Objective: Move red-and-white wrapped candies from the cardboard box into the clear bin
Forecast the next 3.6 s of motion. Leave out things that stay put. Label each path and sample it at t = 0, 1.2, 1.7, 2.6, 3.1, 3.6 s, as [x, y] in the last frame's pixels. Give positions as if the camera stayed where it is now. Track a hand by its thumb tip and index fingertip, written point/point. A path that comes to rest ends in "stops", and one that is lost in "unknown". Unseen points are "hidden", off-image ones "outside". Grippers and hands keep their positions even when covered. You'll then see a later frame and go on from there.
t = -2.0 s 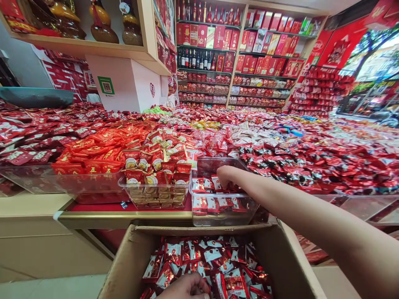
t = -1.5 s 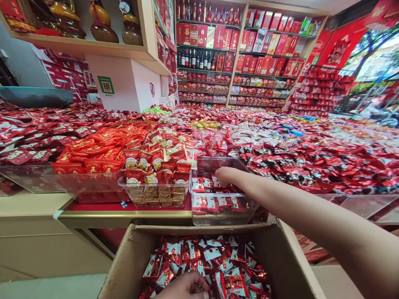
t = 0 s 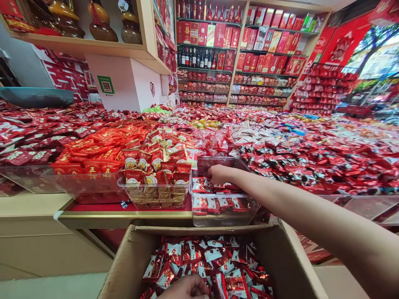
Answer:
right hand: [212, 185]/[210, 181] [203, 185]/[203, 182] [214, 185]/[216, 181] [217, 165]/[217, 165] [227, 233]/[223, 219] [220, 244]/[222, 240]

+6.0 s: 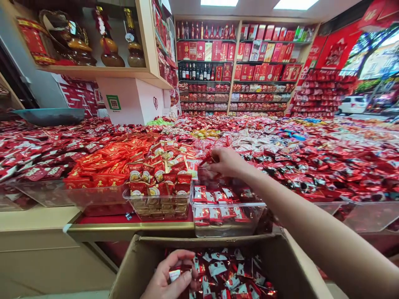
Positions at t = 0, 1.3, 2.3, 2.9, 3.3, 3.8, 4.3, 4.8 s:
red-and-white wrapped candy: [179, 274] [176, 266] [173, 272] [173, 276] [171, 276] [173, 273] [176, 263] [194, 249]
red-and-white wrapped candy: hidden hidden [194, 271] [194, 276] [192, 275] [192, 270] [197, 250] [214, 224]
left hand: [191, 269]/[194, 256] [187, 258]/[190, 247] [190, 265]/[185, 255] [187, 267]/[184, 259] [188, 267]/[184, 260] [189, 265]/[181, 256] [194, 252]/[191, 245] [213, 243]/[208, 240]
right hand: [208, 169]/[212, 166] [226, 192]/[222, 188] [224, 178]/[223, 179] [220, 196]/[222, 194] [224, 199]/[223, 197] [224, 204]/[222, 202] [209, 181]/[212, 183] [214, 221]/[218, 229]

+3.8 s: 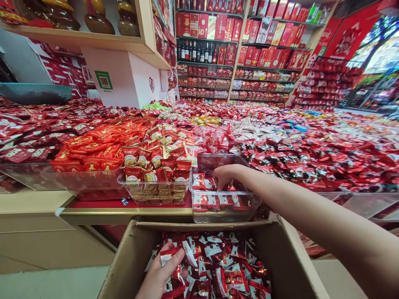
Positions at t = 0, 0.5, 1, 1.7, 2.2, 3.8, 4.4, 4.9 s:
red-and-white wrapped candy: [170, 257] [173, 248] [192, 236] [184, 251] [184, 252] [187, 251] [185, 241] [194, 240]
red-and-white wrapped candy: [189, 253] [195, 237] [214, 211] [187, 226] [192, 225] hidden hidden hidden
left hand: [186, 249]/[177, 240] [192, 238]/[188, 231] [212, 230]/[207, 227] [205, 245]/[200, 229] [197, 232]/[199, 233] [202, 240]/[201, 244] [187, 239]/[184, 218] [196, 238]/[197, 227]
right hand: [221, 192]/[220, 190] [208, 168]/[211, 170] [215, 209]/[218, 217] [201, 249]/[188, 238] [210, 239]/[205, 242] unknown

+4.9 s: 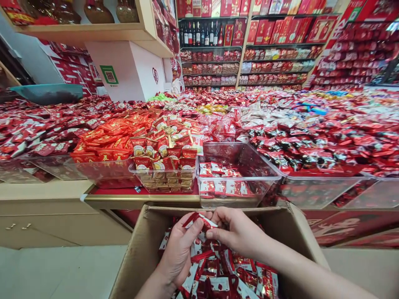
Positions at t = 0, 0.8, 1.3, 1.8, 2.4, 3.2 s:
red-and-white wrapped candy: [199, 221] [192, 231] hidden hidden hidden hidden
red-and-white wrapped candy: [196, 248] [193, 256] [199, 251] [199, 252] [200, 230] [205, 215]
left hand: [201, 219]/[202, 210] [193, 211]/[206, 214] [201, 222]/[204, 222] [201, 224]/[203, 224] [194, 210]/[192, 199] [207, 213]/[210, 212]
right hand: [207, 234]/[217, 233] [205, 247]/[212, 248] [230, 158]/[230, 161] [238, 171]/[233, 174] [220, 183]/[227, 189] [211, 243]/[209, 240]

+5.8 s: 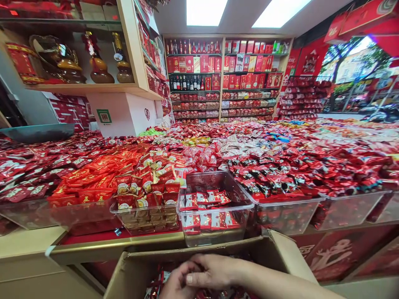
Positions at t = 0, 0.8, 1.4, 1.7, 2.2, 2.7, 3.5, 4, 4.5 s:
red-and-white wrapped candy: hidden [192, 260] [191, 264] [187, 261] [180, 263] [196, 261] [197, 267] [195, 189] [192, 199]
left hand: [204, 274]/[205, 273] [190, 268]/[197, 261] [180, 263]/[184, 261] [181, 260]/[181, 239] [191, 271]/[188, 258] [201, 280]/[204, 280] [199, 278]/[205, 265] [188, 265]/[196, 271] [192, 272]/[198, 278]
right hand: [190, 287]/[189, 276] [195, 261]/[191, 261] [204, 274]/[191, 272] [202, 278]/[189, 245] [198, 295]/[188, 287] [197, 256]/[197, 249] [196, 266]/[204, 272] [199, 188]/[200, 184] [196, 209]/[195, 203]

